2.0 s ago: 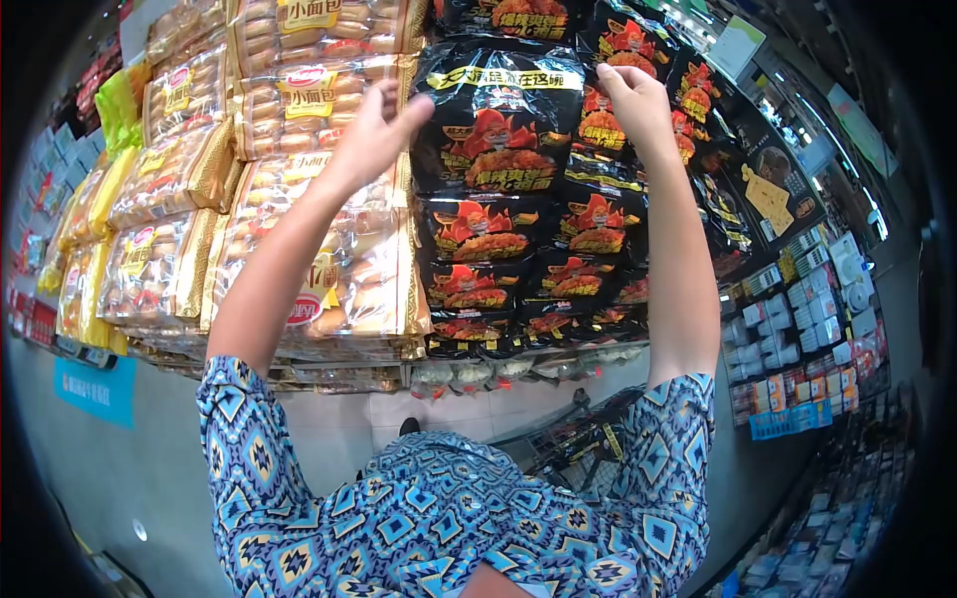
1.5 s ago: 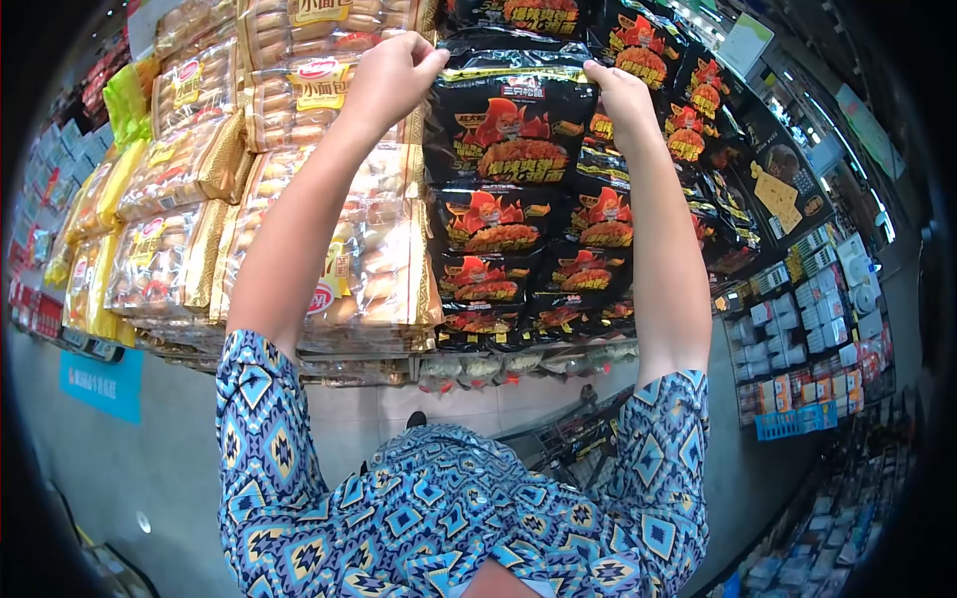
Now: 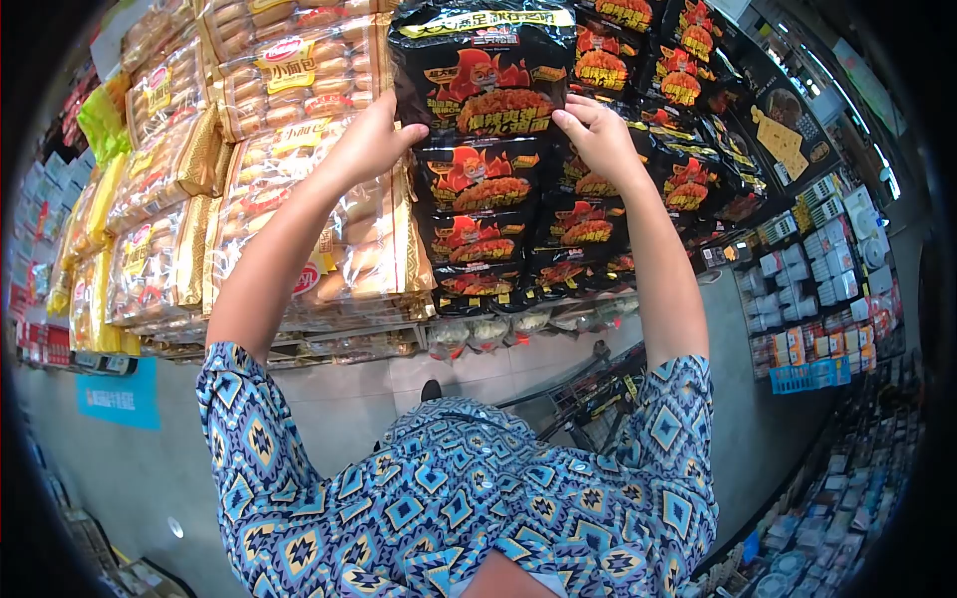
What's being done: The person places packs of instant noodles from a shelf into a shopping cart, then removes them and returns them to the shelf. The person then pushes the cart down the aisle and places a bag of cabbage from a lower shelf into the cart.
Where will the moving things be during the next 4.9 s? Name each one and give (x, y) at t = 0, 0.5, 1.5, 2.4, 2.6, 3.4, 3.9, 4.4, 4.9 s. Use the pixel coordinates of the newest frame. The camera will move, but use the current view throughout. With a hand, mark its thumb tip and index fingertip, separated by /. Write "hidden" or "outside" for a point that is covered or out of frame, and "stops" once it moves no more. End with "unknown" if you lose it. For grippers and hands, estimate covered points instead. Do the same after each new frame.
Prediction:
black instant noodle multipack: (483, 75) (395, 44) stops
black instant noodle multipack: hidden hidden (570, 373) (584, 374) (595, 374) (698, 323) (626, 279) (604, 264) (587, 243)
left hand: (420, 130)/(407, 99) (452, 222)/(456, 169) (497, 395)/(502, 380) (499, 402)/(499, 388) (501, 395)/(501, 381) (559, 299)/(572, 315) (573, 255)/(615, 275) (554, 241)/(598, 255) (530, 232)/(573, 242)
right hand: (557, 116)/(560, 106) (649, 199)/(640, 190) (577, 390)/(579, 396) (584, 380)/(579, 383) (598, 379)/(592, 384) (720, 325)/(726, 338) (669, 251)/(684, 258) (648, 249)/(657, 244) (657, 273)/(677, 256)

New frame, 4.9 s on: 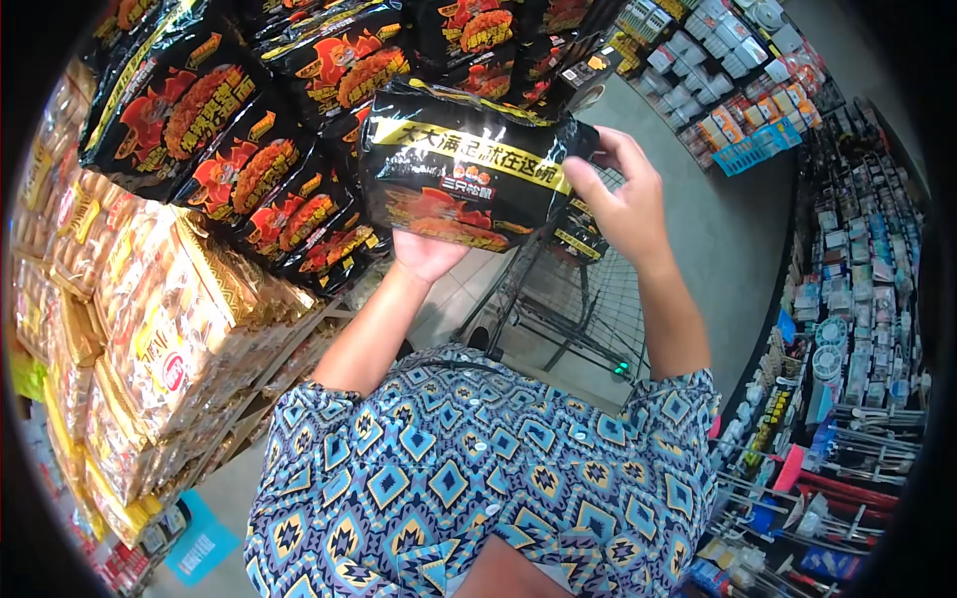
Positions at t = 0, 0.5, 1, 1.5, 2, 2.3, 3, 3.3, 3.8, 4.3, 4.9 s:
black instant noodle multipack: (471, 167) (465, 163) (461, 160) (475, 153) (523, 168) (524, 23) outside outside outside outside outside
left hand: (408, 184)/(461, 170) (391, 185)/(452, 162) (390, 183)/(447, 160) (410, 177)/(466, 158) (477, 207)/(522, 209) (460, 162)/(481, 113) (328, 13)/(311, 5) (344, 24)/(321, 29) (331, 45)/(315, 32) (336, 93)/(313, 69) (219, 152)/(139, 178)
right hand: (569, 167)/(588, 134) (585, 135)/(589, 139) (561, 141)/(574, 140) (571, 113)/(578, 120) (614, 90)/(621, 104) outside outside outside outside outside outside

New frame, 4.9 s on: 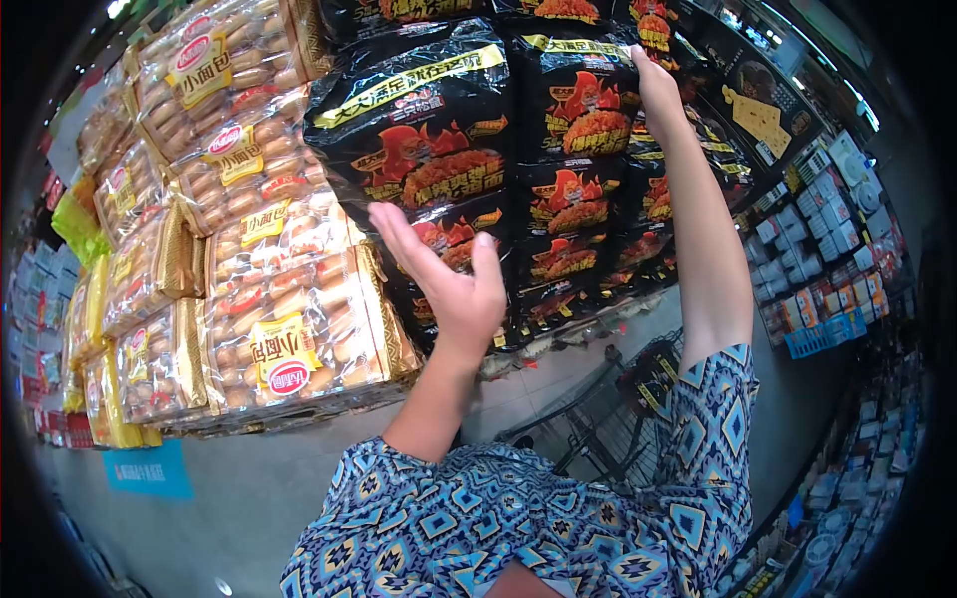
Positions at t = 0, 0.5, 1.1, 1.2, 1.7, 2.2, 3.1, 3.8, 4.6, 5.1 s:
black instant noodle multipack: (414, 127) (414, 127) (416, 125) (422, 122) (423, 125) (417, 122) (423, 141) (424, 158) stops
black instant noodle multipack: (579, 97) (586, 99) (586, 99) (586, 99) (562, 95) (559, 94) (565, 109) (536, 114) (509, 120) (509, 120)
wire shopping cart: (606, 411) (606, 411) (606, 411) (606, 411) (606, 411) (606, 411) (606, 411) (606, 411) (642, 413) (628, 418)
left hand: (481, 240)/(391, 208) (358, 259)/(275, 211) (379, 208)/(359, 169) (387, 207)/(370, 167) (384, 207)/(366, 178) (382, 208)/(358, 181) (376, 204)/(353, 178) (538, 365)/(550, 333) (559, 455)/(552, 439) (524, 457)/(523, 435)
right hand: (631, 49)/(617, 62) (547, 155)/(555, 134) (512, 171)/(520, 156) (514, 171)/(523, 156) (619, 93)/(622, 102) (614, 107)/(626, 104) (533, 79)/(549, 42) (700, 249)/(692, 245) (635, 431)/(636, 430) (633, 398)/(635, 396)

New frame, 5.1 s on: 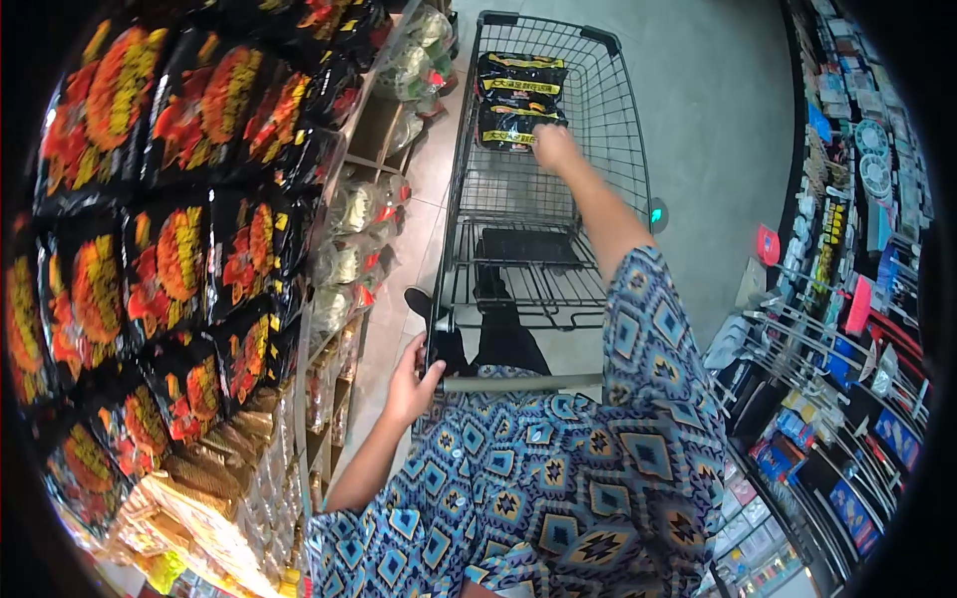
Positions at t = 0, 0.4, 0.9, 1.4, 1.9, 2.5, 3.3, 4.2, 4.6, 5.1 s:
black instant noodle multipack: (519, 129) (516, 122) (528, 125) (561, 117) (218, 536) (206, 387) (145, 443) hidden hidden hidden
wire shopping cart: (541, 194) (539, 192) (543, 194) (520, 172) stops
left hand: (441, 365)/(423, 335) (438, 382)/(415, 350) (444, 386)/(424, 351) (411, 331)/(395, 304) (320, 250)/(359, 224) (242, 293)/(290, 246) (213, 301)/(247, 230) (355, 314)/(374, 304) (352, 325)/(371, 314) (351, 323)/(369, 312)
right hand: (538, 144)/(539, 138) (530, 126)/(529, 116) (552, 126)/(546, 124) (592, 107)/(595, 101) (319, 232)/(323, 207) (159, 212)/(173, 183) (134, 265)/(137, 238) unknown

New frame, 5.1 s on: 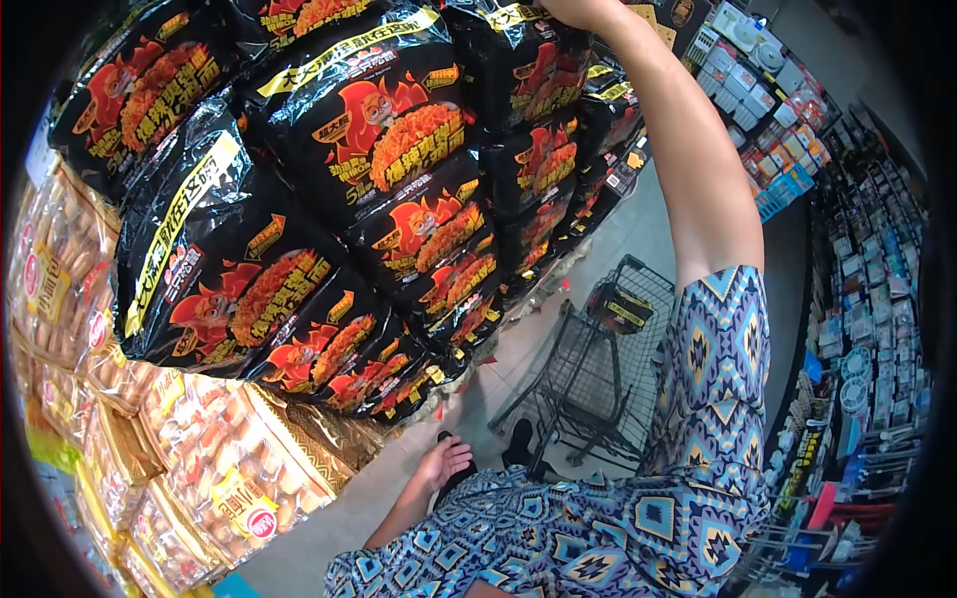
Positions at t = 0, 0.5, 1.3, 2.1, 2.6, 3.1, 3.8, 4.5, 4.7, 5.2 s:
black instant noodle multipack: (619, 308) (619, 308) (619, 308) (619, 308) (619, 308) (619, 308) (619, 308) (626, 289) (626, 288) (656, 296)
wire shopping cart: (598, 374) (598, 374) (598, 374) (598, 374) (598, 374) (630, 374) (645, 347) (636, 338) (637, 336) (648, 338)
left hand: (447, 438)/(461, 439) (447, 435)/(459, 435) (445, 436)/(458, 437) (456, 437)/(468, 438) (531, 438)/(529, 434) (555, 435)/(553, 430) (566, 414)/(561, 400) (559, 413)/(558, 399) (561, 412)/(557, 400) (569, 396)/(562, 385)
right hand: outside outside (560, 68)/(584, 45) (618, 103)/(625, 84) (689, 361)/(688, 361) (662, 377)/(660, 376) (661, 313)/(661, 314) (647, 281)/(645, 283) (646, 283)/(645, 285) (687, 288)/(685, 286)

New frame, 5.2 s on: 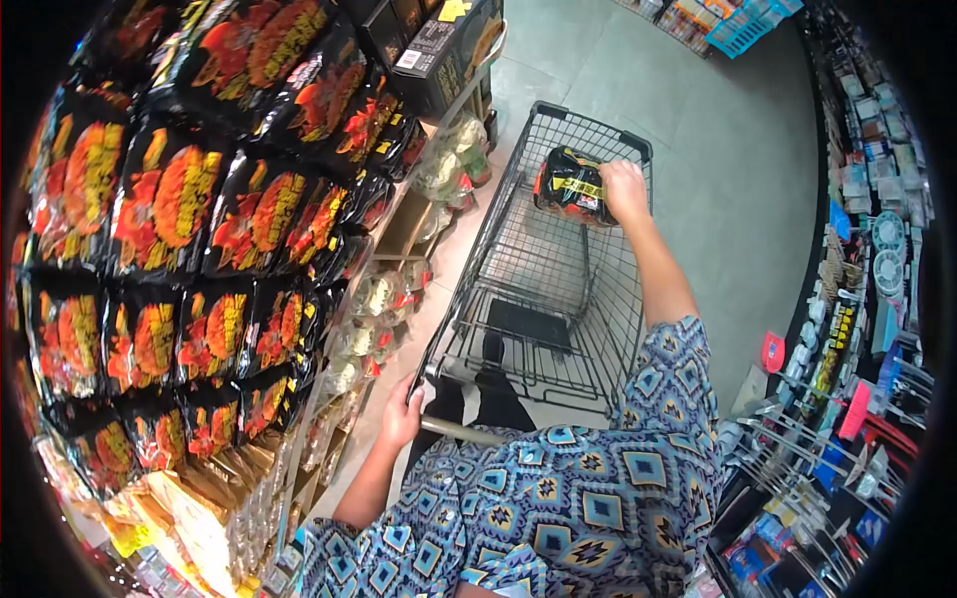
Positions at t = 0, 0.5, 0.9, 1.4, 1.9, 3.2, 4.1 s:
black instant noodle multipack: (577, 187) (578, 157) (411, 178) (386, 197) (371, 163) hidden hidden
wire shopping cart: (541, 277) (538, 304) (493, 345) stops
left hand: (419, 391)/(415, 374) (414, 353)/(397, 326) (266, 296)/(297, 273) (206, 330)/(254, 316) (210, 309)/(276, 292) (277, 367)/(308, 340) (269, 375)/(293, 351)
right hand: (606, 177)/(603, 174) (640, 141)/(645, 135) (79, 396)/(73, 378) (83, 268)/(110, 227) (88, 192)/(125, 142) unknown

